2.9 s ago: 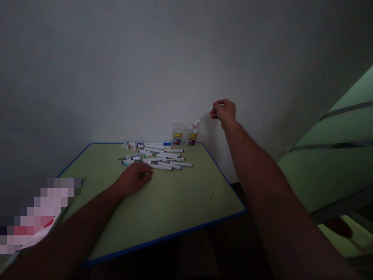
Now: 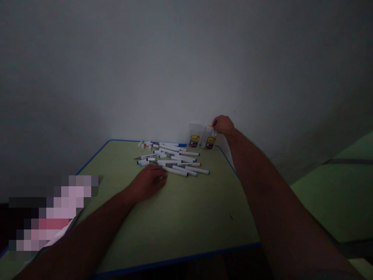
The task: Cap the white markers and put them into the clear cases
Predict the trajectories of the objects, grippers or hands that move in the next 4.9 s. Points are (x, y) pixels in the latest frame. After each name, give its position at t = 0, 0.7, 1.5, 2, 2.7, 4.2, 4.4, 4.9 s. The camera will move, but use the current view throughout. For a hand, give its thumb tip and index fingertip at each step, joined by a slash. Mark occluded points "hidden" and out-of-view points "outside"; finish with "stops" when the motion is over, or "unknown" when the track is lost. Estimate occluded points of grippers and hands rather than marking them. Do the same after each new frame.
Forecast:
left hand: (165, 180)/(168, 179) (165, 180)/(167, 180) (165, 180)/(167, 178) (160, 177)/(162, 173) (128, 161)/(133, 153) (137, 167)/(141, 159) (138, 168)/(140, 160) (138, 168)/(139, 164)
right hand: (216, 128)/(213, 127) (216, 128)/(214, 125) (216, 134)/(215, 134) (195, 159)/(194, 160) (192, 162)/(188, 160) (178, 177)/(179, 175) (181, 177)/(181, 175) (180, 176)/(182, 174)

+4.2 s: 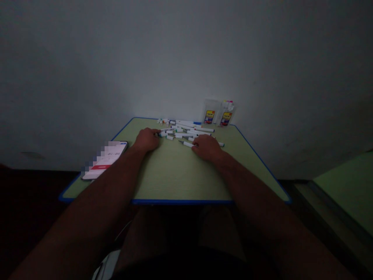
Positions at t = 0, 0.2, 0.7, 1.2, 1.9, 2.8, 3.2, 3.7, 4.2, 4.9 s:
white marker with purple end: (191, 145) (192, 145) (193, 143) (197, 144) (198, 142) (197, 144) stops
white and purple marker cap: hidden hidden (157, 134) (169, 132) (172, 134) (169, 133) stops
left hand: (157, 138)/(160, 132) (158, 138)/(159, 133) (158, 138)/(158, 136) (169, 134)/(170, 131) (174, 137)/(175, 135) (175, 135)/(173, 133) (173, 136)/(174, 133) (174, 136)/(174, 134) (175, 137)/(176, 132) (177, 136)/(173, 135)
right hand: (193, 147)/(194, 146) (195, 147)/(196, 146) (195, 145)/(197, 144) (193, 140)/(192, 140) (193, 137)/(194, 138) (192, 138)/(193, 139) stops

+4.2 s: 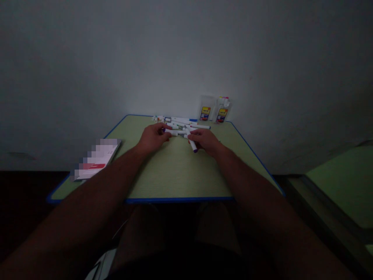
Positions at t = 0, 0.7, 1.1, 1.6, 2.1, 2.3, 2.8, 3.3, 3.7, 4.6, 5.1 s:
white marker with purple end: (192, 142) (192, 143) (192, 142) (192, 142) (192, 140) (191, 140) (189, 142) (189, 143) (188, 143) (183, 133) (184, 132)
white and purple marker cap: (165, 131) (163, 132) (163, 132) (163, 131) (166, 131) (167, 132) (169, 135) (173, 138) (174, 138) (169, 133) (170, 132)
left hand: (170, 134)/(171, 129) (172, 133)/(168, 132) (172, 133)/(168, 133) (171, 132)/(170, 133) (167, 132)/(166, 130) (167, 133)/(166, 130) (170, 136)/(169, 133) (174, 139)/(173, 136) (174, 139)/(174, 137) (170, 133)/(170, 132) (169, 131)/(169, 131)
right hand: (186, 137)/(187, 137) (186, 137)/(187, 136) (186, 137)/(187, 137) (186, 137)/(187, 139) (188, 137)/(190, 140) (188, 138)/(192, 140) (188, 140)/(191, 142) (187, 142)/(189, 143) (187, 142)/(189, 144) (187, 138)/(187, 131) (187, 136)/(185, 129)

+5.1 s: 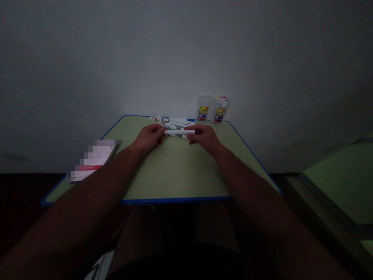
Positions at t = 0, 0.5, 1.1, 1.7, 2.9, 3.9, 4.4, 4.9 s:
white and purple marker cap: (167, 132) (166, 130) (165, 129) (163, 131) (163, 132) (162, 131) (161, 129) (159, 128)
left hand: (166, 131)/(166, 131) (173, 133)/(169, 129) (172, 133)/(169, 130) (169, 133)/(168, 132) (170, 137)/(168, 130) (170, 134)/(168, 128) (169, 131)/(166, 127) (166, 130)/(161, 126)
right hand: (185, 136)/(183, 129) (191, 140)/(186, 135) (191, 138)/(187, 133) (188, 133)/(190, 130) (189, 136)/(191, 130) (190, 130)/(192, 127) (192, 128)/(193, 128) (190, 129)/(195, 131)

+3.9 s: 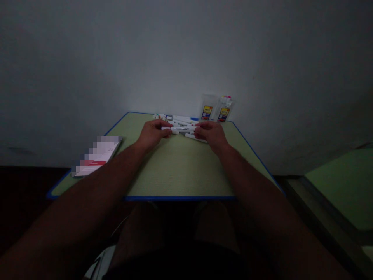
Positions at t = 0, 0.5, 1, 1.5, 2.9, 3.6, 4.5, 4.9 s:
white marker with purple end: (181, 130) (180, 127) (180, 127) (181, 128) (191, 144) (196, 144) (217, 118) (238, 99)
left hand: (174, 132)/(172, 126) (172, 129)/(170, 125) (170, 128)/(165, 124) (171, 130)/(166, 126) (181, 136)/(182, 126) (176, 140)/(176, 137) stops
right hand: (193, 129)/(196, 126) (196, 127)/(196, 126) (194, 128)/(198, 130) (196, 128)/(200, 130) (186, 140)/(186, 138) (196, 132)/(198, 115) (231, 105)/(234, 104) (252, 80)/(254, 79)

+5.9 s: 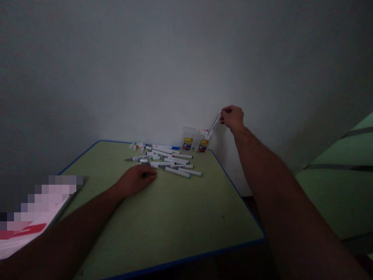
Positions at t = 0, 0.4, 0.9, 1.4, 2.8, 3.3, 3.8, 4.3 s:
white marker with purple end: (214, 125) (209, 132) (207, 139) hidden hidden hidden hidden hidden
left hand: (154, 177)/(156, 176) (154, 177)/(156, 176) (154, 177)/(156, 176) (154, 177)/(156, 176) (154, 177)/(156, 175) (154, 177)/(154, 174) (149, 176)/(150, 174) (143, 162)/(142, 163)
right hand: (222, 113)/(220, 111) (214, 121)/(212, 121) (212, 131)/(209, 130) unknown

